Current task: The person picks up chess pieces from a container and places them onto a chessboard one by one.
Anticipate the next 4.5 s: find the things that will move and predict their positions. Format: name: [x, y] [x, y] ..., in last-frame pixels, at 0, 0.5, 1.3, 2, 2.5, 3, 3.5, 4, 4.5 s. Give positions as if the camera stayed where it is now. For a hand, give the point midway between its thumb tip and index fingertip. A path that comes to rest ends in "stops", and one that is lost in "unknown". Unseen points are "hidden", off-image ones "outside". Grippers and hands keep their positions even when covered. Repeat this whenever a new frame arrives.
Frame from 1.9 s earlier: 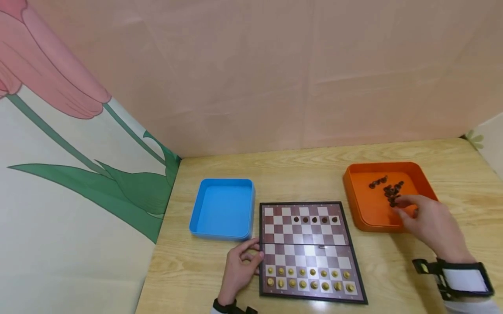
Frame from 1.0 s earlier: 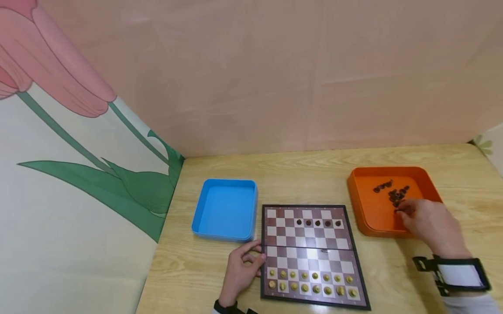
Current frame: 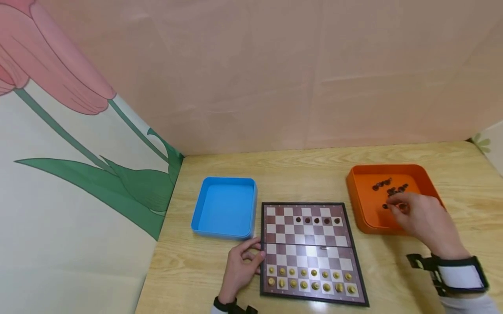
dark chess pawn: [386, 206] [365, 202] [319, 207] [295, 217] [291, 217] [289, 219] stops
right hand: [401, 208] [380, 204] [334, 209] [309, 217] [302, 218] [301, 220] [300, 220] [310, 217] [346, 210]

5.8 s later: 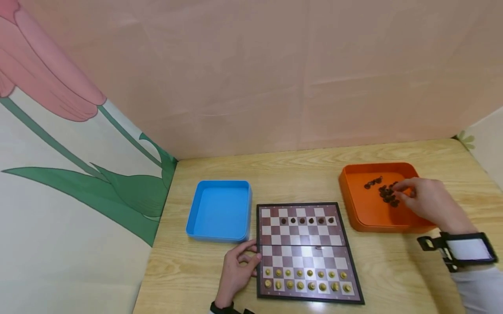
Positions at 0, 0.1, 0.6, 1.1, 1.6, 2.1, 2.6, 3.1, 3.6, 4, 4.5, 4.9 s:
dark chess pawn: hidden hidden [393, 191] [393, 192] [397, 191] [365, 191] [321, 201] [294, 208] [277, 216] [276, 218] stops
right hand: [408, 194] [407, 195] [407, 195] [408, 195] [410, 192] [377, 194] [337, 203] [308, 209] [290, 216] [289, 218] stops

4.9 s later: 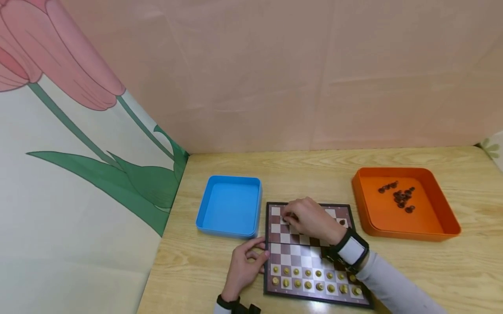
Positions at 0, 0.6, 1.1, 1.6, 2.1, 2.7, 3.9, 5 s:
dark chess pawn: hidden hidden hidden hidden hidden [390, 186] [389, 188] [370, 194]
right hand: [295, 219] [294, 219] [301, 214] [339, 205] [382, 192] [403, 190] [406, 189] [382, 198]

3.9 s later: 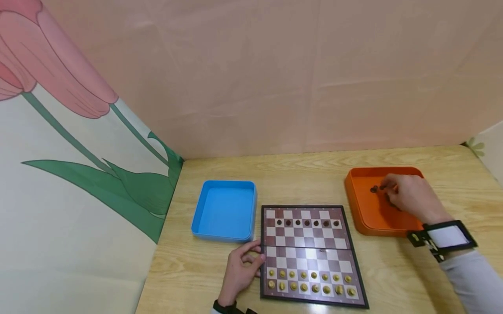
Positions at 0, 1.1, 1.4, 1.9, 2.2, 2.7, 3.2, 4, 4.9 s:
dark chess pawn: [381, 188] [362, 195] [336, 207] [305, 218] [294, 218] [278, 219] [271, 222] stops
right hand: [397, 188] [374, 198] [351, 208] [318, 219] [307, 219] [290, 219] [283, 222] [282, 224] [289, 220]

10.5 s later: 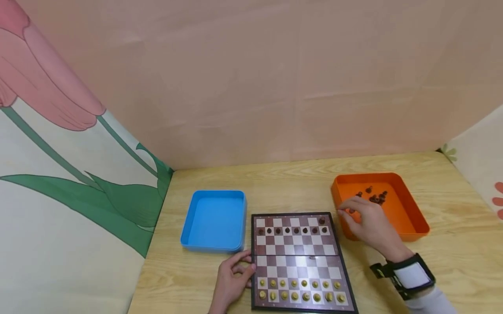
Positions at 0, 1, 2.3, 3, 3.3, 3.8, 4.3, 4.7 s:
dark chess knight: hidden [379, 203] [378, 206] [343, 204] [323, 210] [314, 219] stops
right hand: [351, 213] [393, 206] [392, 207] [357, 205] [338, 211] [327, 218] stops

